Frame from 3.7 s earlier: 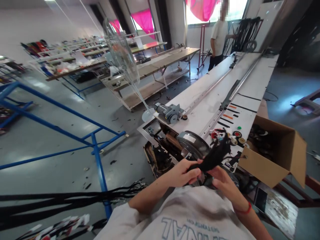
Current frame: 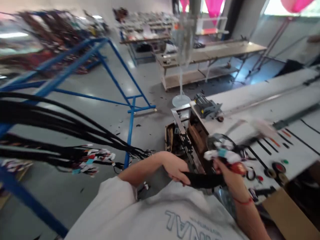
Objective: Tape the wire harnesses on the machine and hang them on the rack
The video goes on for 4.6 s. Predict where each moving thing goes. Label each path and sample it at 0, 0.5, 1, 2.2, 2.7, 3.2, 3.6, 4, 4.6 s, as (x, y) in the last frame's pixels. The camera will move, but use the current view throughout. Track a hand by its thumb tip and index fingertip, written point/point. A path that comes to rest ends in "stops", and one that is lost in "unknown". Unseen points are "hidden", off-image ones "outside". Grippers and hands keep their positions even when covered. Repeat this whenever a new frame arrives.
black wire harness with coloured connectors: (204, 180) (190, 180) (173, 186) (190, 173) (208, 157) (212, 157) (210, 154) (210, 150) (210, 157)
left hand: (193, 194)/(182, 191) (181, 184)/(175, 190) (160, 194)/(151, 201) (185, 174)/(179, 185) (204, 161)/(200, 171) (215, 158)/(209, 164) (210, 151)/(205, 157) (211, 148)/(206, 154) (209, 158)/(204, 163)
right hand: (209, 166)/(214, 177) (204, 162)/(205, 171) (187, 161)/(188, 172) (207, 156)/(206, 164) unknown

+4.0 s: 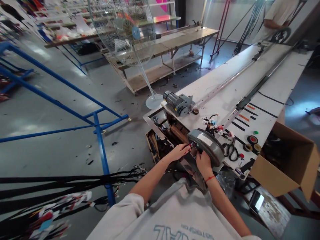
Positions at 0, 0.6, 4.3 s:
black wire harness with coloured connectors: (193, 147) (194, 155) hidden
left hand: (191, 146)/(189, 153) (192, 157)/(190, 163) unknown
right hand: (196, 153)/(198, 150) (197, 154)/(197, 160) (253, 136)/(253, 134)

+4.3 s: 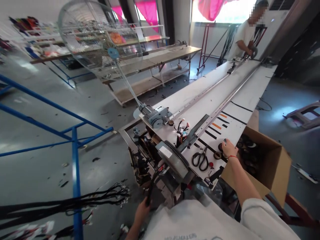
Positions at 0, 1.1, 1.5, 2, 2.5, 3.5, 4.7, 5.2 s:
black wire harness with coloured connectors: hidden (163, 168) (155, 172) (153, 172) (153, 172) (156, 173) (154, 175) (154, 171)
right hand: (223, 142)/(225, 140) (209, 164)/(215, 159) (211, 161)/(222, 162) (210, 161)/(222, 162) (210, 161)/(222, 162) (211, 160)/(224, 163) stops

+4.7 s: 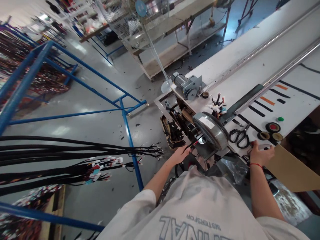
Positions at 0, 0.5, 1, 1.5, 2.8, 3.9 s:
left hand: (190, 148)/(189, 154) (195, 142)/(193, 148) (191, 145)/(190, 153) (180, 158)/(178, 165) (177, 170)/(177, 170) (170, 167)/(171, 171)

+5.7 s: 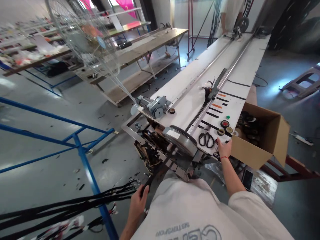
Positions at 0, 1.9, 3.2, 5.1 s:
black wire harness with coloured connectors: (189, 128) (191, 126) (185, 121) (192, 126)
black scissors: (206, 138) (206, 138) (209, 157) (203, 141)
left hand: (149, 186)/(149, 190) (178, 152)/(175, 153) (164, 149)/(159, 156) (168, 175)/(165, 183)

